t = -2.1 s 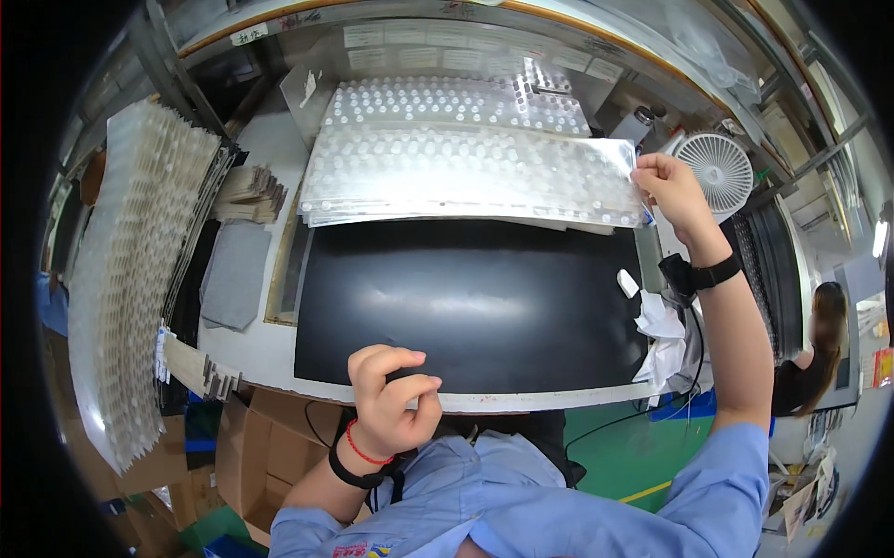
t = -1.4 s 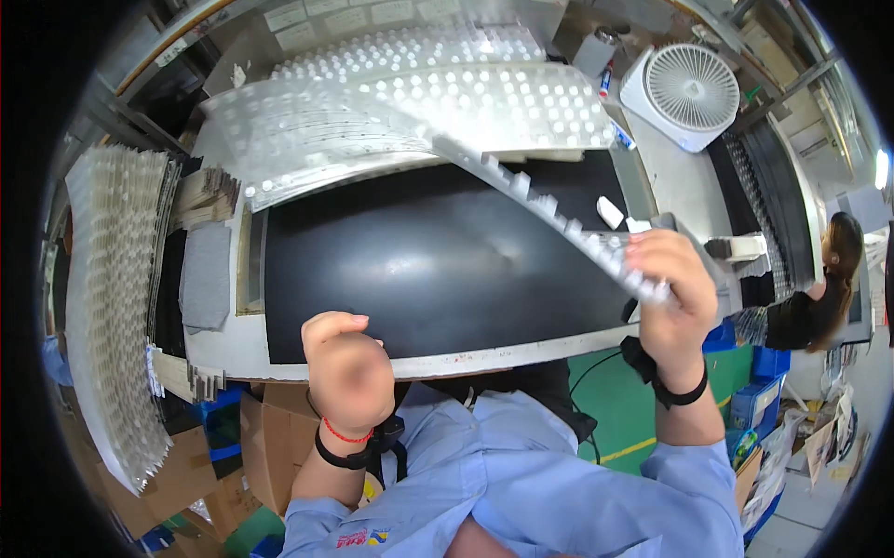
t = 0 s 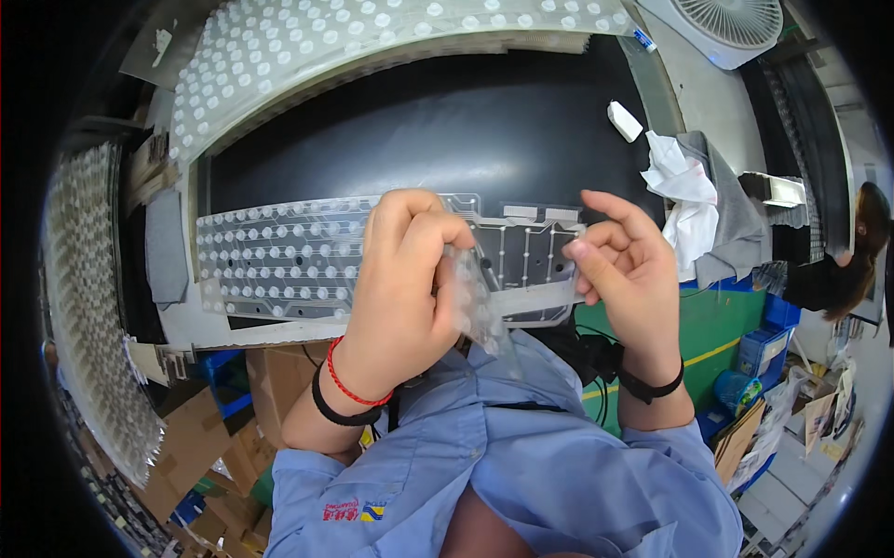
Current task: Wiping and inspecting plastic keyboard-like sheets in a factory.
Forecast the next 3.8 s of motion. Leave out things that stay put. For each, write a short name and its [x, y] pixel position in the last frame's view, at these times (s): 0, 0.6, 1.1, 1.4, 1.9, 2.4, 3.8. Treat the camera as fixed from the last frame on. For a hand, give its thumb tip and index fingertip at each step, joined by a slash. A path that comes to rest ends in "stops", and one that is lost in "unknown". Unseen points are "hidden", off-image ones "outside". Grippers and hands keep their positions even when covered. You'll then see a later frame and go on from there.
small white eraser: [624, 121] [632, 116] [539, 236] [549, 239] [508, 251] [562, 261] [567, 263]
left hand: [452, 273]/[466, 240] [465, 283]/[465, 262] [469, 303]/[469, 276] [469, 305]/[470, 278] [466, 297]/[463, 272] [457, 293]/[453, 273] [455, 285]/[457, 266]
right hand: [573, 248]/[581, 200] [630, 133]/[640, 108] [542, 251]/[534, 230] [551, 253]/[546, 228] [525, 266]/[512, 250] [576, 272]/[566, 257] [581, 279]/[576, 263]

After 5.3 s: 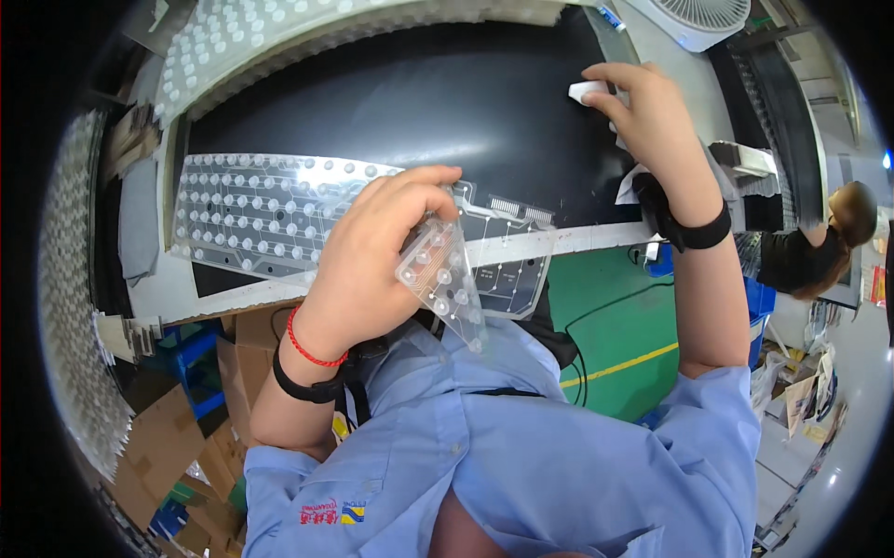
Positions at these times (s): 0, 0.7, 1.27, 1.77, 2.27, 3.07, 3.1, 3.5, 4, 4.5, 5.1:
clear keyboard membrane sheet: [335, 220] [348, 224] [345, 226] [346, 226] [351, 220] [401, 245] [401, 245] [366, 233] [358, 190] outside [432, 12]
white wiping cloth: [629, 179] [614, 146] [509, 199] [530, 175] [558, 186] [619, 167] [612, 159] stops
left hand: [440, 242]/[445, 218] [436, 245]/[440, 221] [433, 242]/[434, 222] [425, 242]/[432, 217] [420, 242]/[426, 214] [384, 238]/[396, 209] [381, 246]/[392, 223] [319, 288]/[309, 286] [202, 306]/[186, 319] [278, 251]/[174, 190] [255, 202]/[235, 156]
right hand: [591, 98]/[594, 69] [652, 155]/[628, 120] [562, 222]/[536, 199] [579, 212]/[553, 186] [601, 213]/[583, 182] [650, 202]/[650, 180] [663, 209]/[664, 191] [539, 295]/[527, 277] [685, 154]/[675, 130] unknown

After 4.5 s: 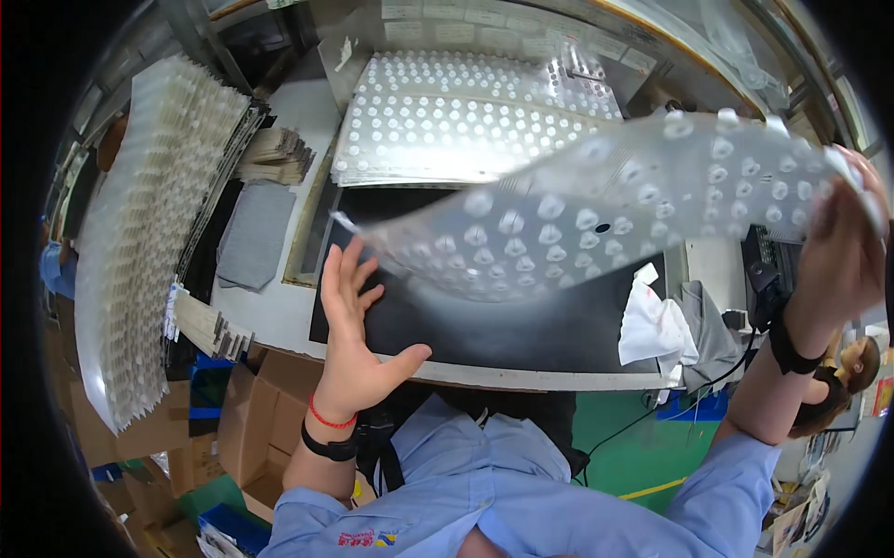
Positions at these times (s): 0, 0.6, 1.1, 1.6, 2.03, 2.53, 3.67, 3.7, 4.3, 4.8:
clear keyboard membrane sheet: [594, 202] [568, 200] [529, 201] [501, 74] [493, 78] [493, 78] [493, 78] [493, 78] hidden hidden
clear keyboard membrane sheet: [489, 139] [489, 139] [489, 139] [489, 139] [489, 139] [507, 148] [475, 270] [469, 289] [429, 335] [439, 328]
white wiping cloth: [654, 328] [654, 328] [654, 328] [654, 328] [654, 328] [654, 328] [654, 328] [654, 328] [639, 317] [607, 378]
left hand: [417, 337]/[338, 246] [401, 290]/[378, 238] [317, 256]/[328, 232] [322, 258]/[331, 237] [335, 260]/[342, 239] [339, 260]/[348, 246] [349, 300]/[354, 286] [354, 310]/[357, 295] [474, 397]/[498, 344] [477, 387]/[510, 349]
right hand: [836, 176]/[847, 145] [758, 152]/[752, 137] [710, 132]/[699, 128] [642, 78]/[635, 72] [632, 67]/[627, 73] [663, 164]/[662, 166] [608, 332]/[624, 283] [599, 342]/[616, 292] [645, 329]/[662, 302] [620, 395]/[610, 387]

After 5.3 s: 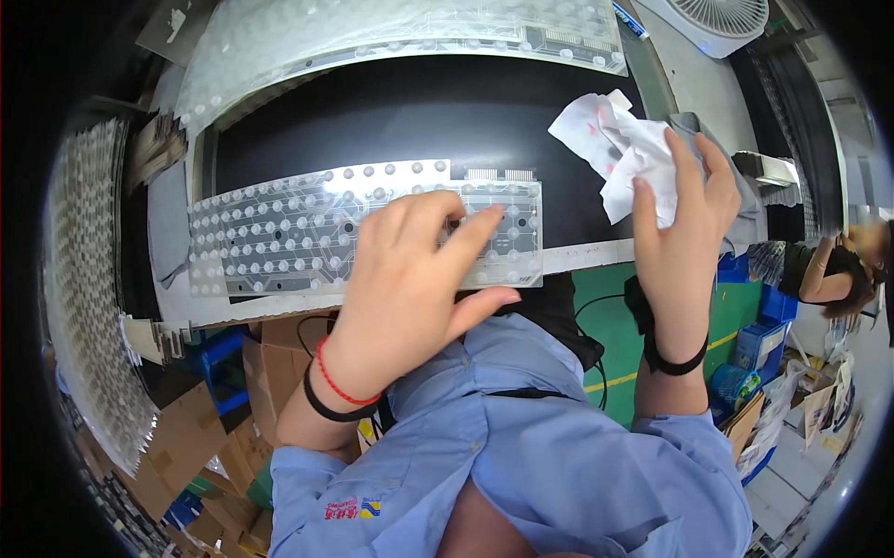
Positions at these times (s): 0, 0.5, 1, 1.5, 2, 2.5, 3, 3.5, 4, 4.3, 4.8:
clear keyboard membrane sheet: [363, 232] [363, 232] [363, 232] [363, 232] [363, 232] [357, 233] [358, 235] [357, 240] [367, 237] [382, 265] [364, 224]
white wiping cloth: [622, 151] [654, 171] [711, 164] stops
left hand: [501, 298]/[493, 220] [521, 354]/[514, 329] [482, 340]/[490, 318] [349, 233]/[336, 193] [427, 383]/[437, 360] [442, 370]/[449, 348] [391, 324]/[417, 313] [403, 327]/[434, 305] [398, 344]/[408, 287] [190, 305]/[301, 219] [267, 232]/[305, 187]
right hand: [651, 186]/[665, 140] [685, 196]/[682, 168] [512, 259]/[547, 182] [503, 261]/[542, 181] [505, 262]/[544, 179] [509, 274]/[553, 183] [499, 376]/[474, 320] [529, 241]/[568, 157] [539, 248]/[546, 179] [579, 341]/[577, 344] [576, 247]/[562, 257]

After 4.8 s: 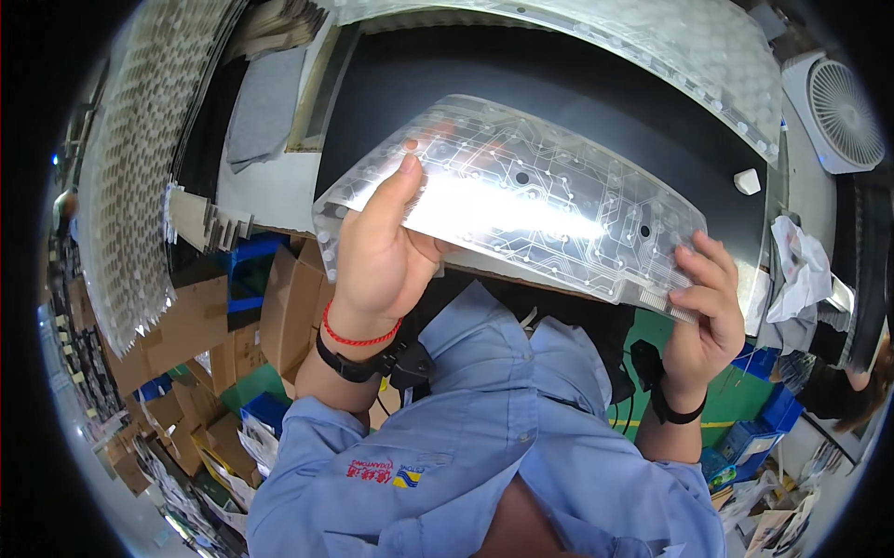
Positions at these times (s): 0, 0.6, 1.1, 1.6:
clear keyboard membrane sheet: [496, 188] [496, 186] [494, 184] [473, 157]
left hand: [404, 154]/[457, 127] [397, 152]/[449, 126] [398, 154]/[449, 126] [326, 131]/[366, 97]

